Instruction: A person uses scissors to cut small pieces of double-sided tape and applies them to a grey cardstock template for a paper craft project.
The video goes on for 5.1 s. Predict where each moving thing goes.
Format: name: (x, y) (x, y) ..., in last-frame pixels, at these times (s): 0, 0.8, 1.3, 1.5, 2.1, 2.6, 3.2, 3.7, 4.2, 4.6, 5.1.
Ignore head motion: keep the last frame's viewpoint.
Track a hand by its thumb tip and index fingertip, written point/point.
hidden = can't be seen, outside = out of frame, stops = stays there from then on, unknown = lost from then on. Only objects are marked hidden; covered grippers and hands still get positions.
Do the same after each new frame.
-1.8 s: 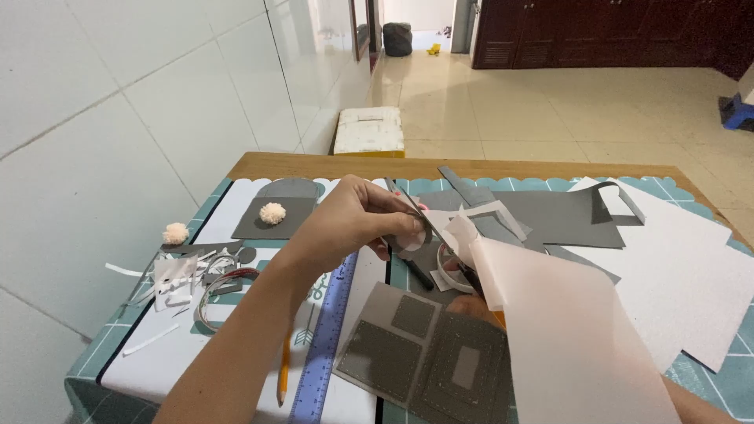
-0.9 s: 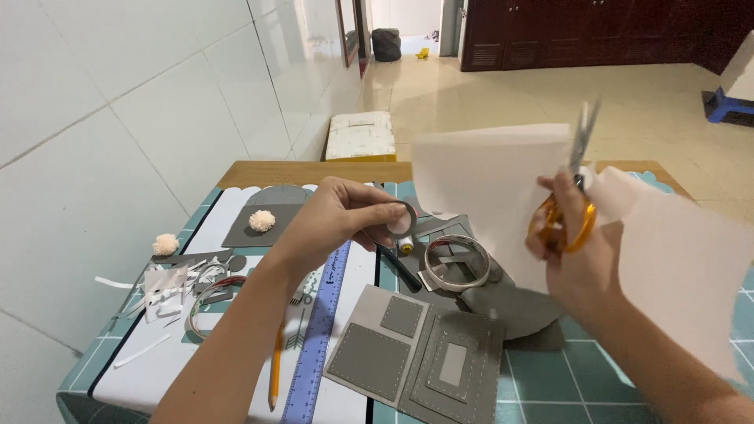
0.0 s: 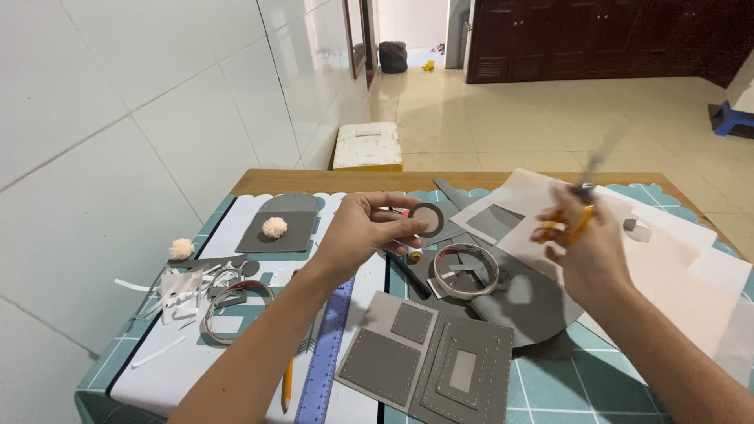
orange-handled scissors: (583, 193) (503, 216) (512, 223) (528, 218) (532, 220) (513, 227) (502, 232) (490, 235) (484, 274) (466, 280) (466, 280)
small grey-rimmed paper disc: (425, 219) (466, 260) (469, 246) (458, 242) (460, 250) (457, 261) (452, 277) (449, 268) (346, 326) (363, 347) (381, 353)
small black hammer: (406, 272) (406, 272) (406, 272) (406, 272) (406, 272) (406, 272) (406, 272) (406, 272) (406, 272) (406, 272) (373, 268)
left hand: (426, 226)/(423, 208) (461, 263)/(463, 255) (455, 250)/(462, 240) (451, 247)/(465, 250) (446, 245)/(460, 219) (465, 262)/(467, 243) (449, 268)/(460, 253) (440, 264)/(444, 258) (347, 311)/(353, 313) (363, 336)/(356, 339) (365, 353)/(355, 337)
right hand: (556, 189)/(557, 196) (481, 255)/(474, 227) (471, 257)/(482, 216) (482, 232)/(482, 227) (471, 262)/(484, 236) (463, 269)/(475, 238) (464, 273)/(474, 248) (472, 268)/(481, 224) (524, 288)/(508, 278) (410, 281)/(442, 294) (421, 275)/(425, 267)

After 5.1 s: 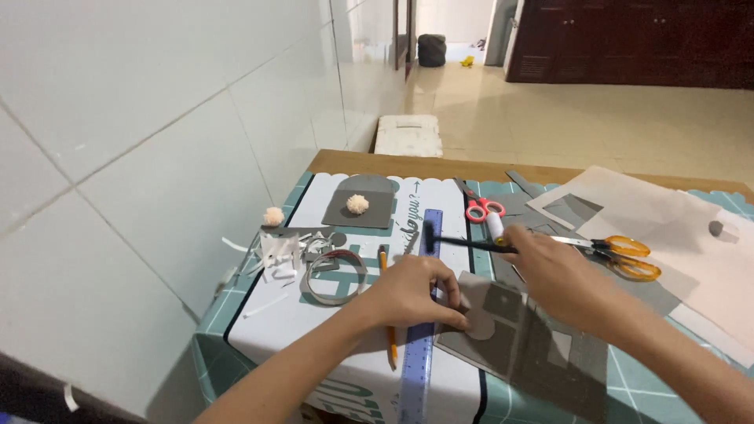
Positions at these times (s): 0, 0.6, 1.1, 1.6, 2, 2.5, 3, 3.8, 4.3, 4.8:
small black hammer: (477, 244) (561, 292) (573, 301) (549, 285) (560, 285) (535, 292) (527, 297) (556, 300) (565, 300) (550, 315)
left hand: (466, 323)/(453, 309) (466, 327)/(439, 315) (466, 328)/(447, 316) (485, 280)/(488, 266) (376, 211)/(360, 223) (489, 272)/(467, 264) (477, 294)/(445, 290) (377, 256)/(393, 235) (499, 286)/(503, 269) (470, 329)/(475, 304)
right hand: (510, 256)/(510, 249) (601, 329)/(592, 315) (606, 344)/(594, 325) (594, 318)/(573, 318) (605, 312)/(580, 330) (575, 312)/(551, 337) (570, 322)/(544, 342) (590, 326)/(569, 309) (598, 320)/(575, 322) (605, 347)/(600, 364)

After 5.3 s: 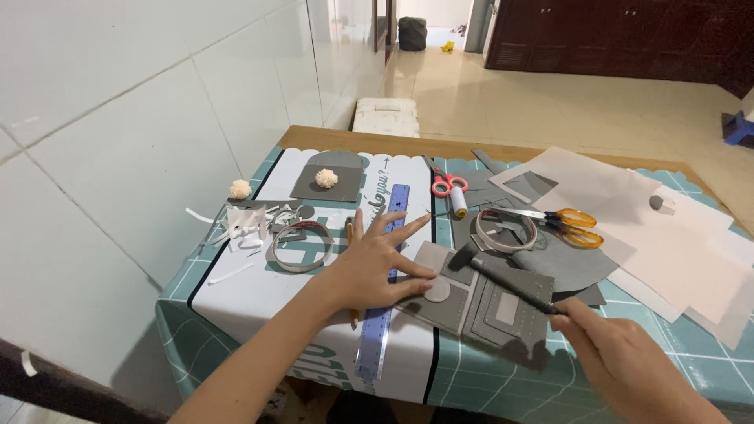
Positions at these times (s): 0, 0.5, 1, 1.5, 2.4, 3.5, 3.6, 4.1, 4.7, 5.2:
small grey-rimmed paper disc: (436, 289) (436, 285) (436, 288) (434, 287) (434, 285) (434, 290) (434, 292) (434, 292) (465, 202) (464, 192)
small black hammer: (510, 285) (500, 305) (505, 307) (498, 290) (481, 279) (517, 243) (526, 244) stops
left hand: (430, 286)/(438, 278) (431, 288)/(437, 280) (428, 285)/(434, 284) (424, 260)/(436, 280) (392, 213)/(408, 237) (436, 300)/(438, 277) (435, 302)/(435, 280) (435, 294)/(423, 282) (463, 203)/(469, 196) (464, 198)/(465, 187)
right hand: (552, 326)/(553, 327) (553, 326)/(547, 321) (557, 334)/(554, 330) (542, 326)/(535, 321) (526, 301)/(518, 301) (554, 281)/(544, 251) (557, 288)/(524, 265) (445, 376)/(426, 327) (472, 211)/(467, 209) (527, 206)/(517, 194)

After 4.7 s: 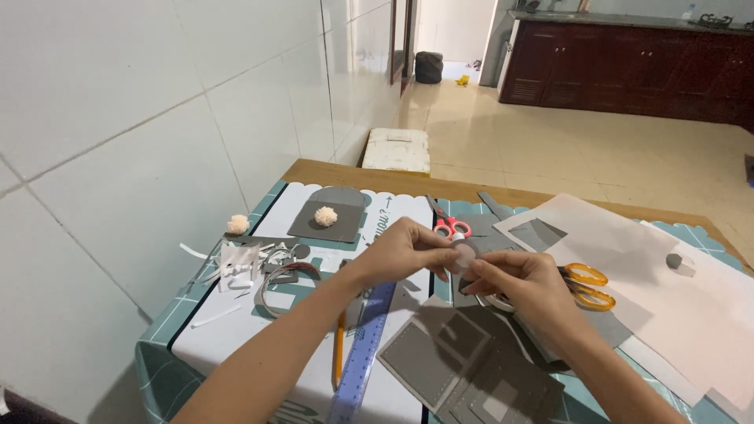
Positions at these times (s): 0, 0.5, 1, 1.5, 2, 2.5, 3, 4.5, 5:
orange-handled scissors: (565, 277) (561, 275) (558, 273) (585, 262) (506, 245) (521, 245) (518, 246) (480, 279) (478, 277)
small grey-rimmed paper disc: (463, 256) (462, 245) (449, 229) (427, 213) (463, 238) (482, 275) (486, 262) (465, 231) (466, 234)
left hand: (460, 257)/(467, 248) (462, 251)/(464, 239) (451, 240)/(450, 212) (432, 219)/(432, 191) (464, 247)/(464, 224) (481, 286)/(490, 268) (478, 269)/(484, 253) (458, 234)/(458, 225) (460, 238)/(461, 230)
right hand: (470, 266)/(465, 261) (530, 263)/(520, 247) (595, 296)/(566, 271) (593, 284)/(593, 271) (497, 254)/(480, 251) (489, 270)/(494, 244) (487, 276)/(496, 244) (461, 296)/(455, 275) (461, 297)/(456, 277)

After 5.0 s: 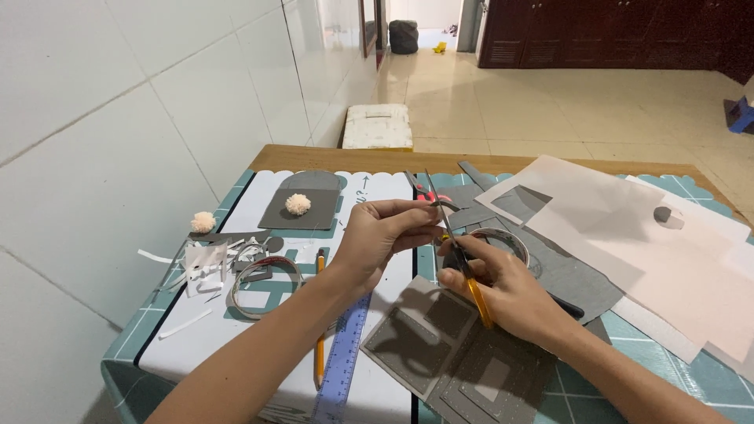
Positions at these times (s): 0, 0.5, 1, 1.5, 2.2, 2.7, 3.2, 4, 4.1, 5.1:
small grey-rimmed paper disc: (442, 207) (443, 205) (449, 204) (423, 185) (408, 181) (408, 188) (409, 186) (418, 183) (418, 184) (410, 190)
left hand: (436, 213)/(437, 203) (433, 207)/(433, 199) (444, 220)/(439, 198) (417, 191)/(412, 182) (402, 171)/(401, 170) (405, 175)/(402, 172) (401, 174)/(400, 170) (411, 184)/(407, 169) (412, 185)/(409, 171) (406, 180)/(406, 173)
right hand: (441, 275)/(436, 254) (444, 268)/(437, 248) (446, 258)/(436, 252) (444, 263)/(430, 263) (454, 268)/(430, 260) (447, 283)/(436, 258) (448, 289)/(441, 258) (450, 282)/(440, 256) (450, 279)/(440, 255) (453, 277)/(441, 268)

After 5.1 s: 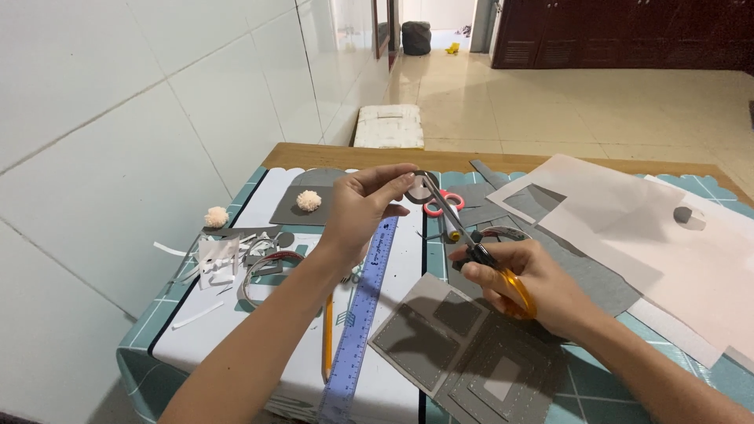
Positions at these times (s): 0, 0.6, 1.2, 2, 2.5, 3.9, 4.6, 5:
orange-handled scissors: (475, 247) (475, 253) (473, 260) (478, 268) (478, 262) (477, 251) stops
small grey-rimmed paper disc: (421, 186) (413, 193) (404, 202) (396, 209) (401, 211) (411, 184) stops
left hand: (417, 175)/(417, 168) (415, 180)/(418, 172) (406, 188)/(409, 179) (397, 195)/(405, 194) (401, 199)/(410, 193) (405, 176)/(412, 175) stops
right hand: (464, 273)/(452, 265) (469, 284)/(457, 263) (473, 293)/(459, 268) (474, 294)/(455, 295) (474, 282)/(453, 286) (469, 271)/(452, 273) (468, 271)/(461, 286) (463, 275)/(459, 288)

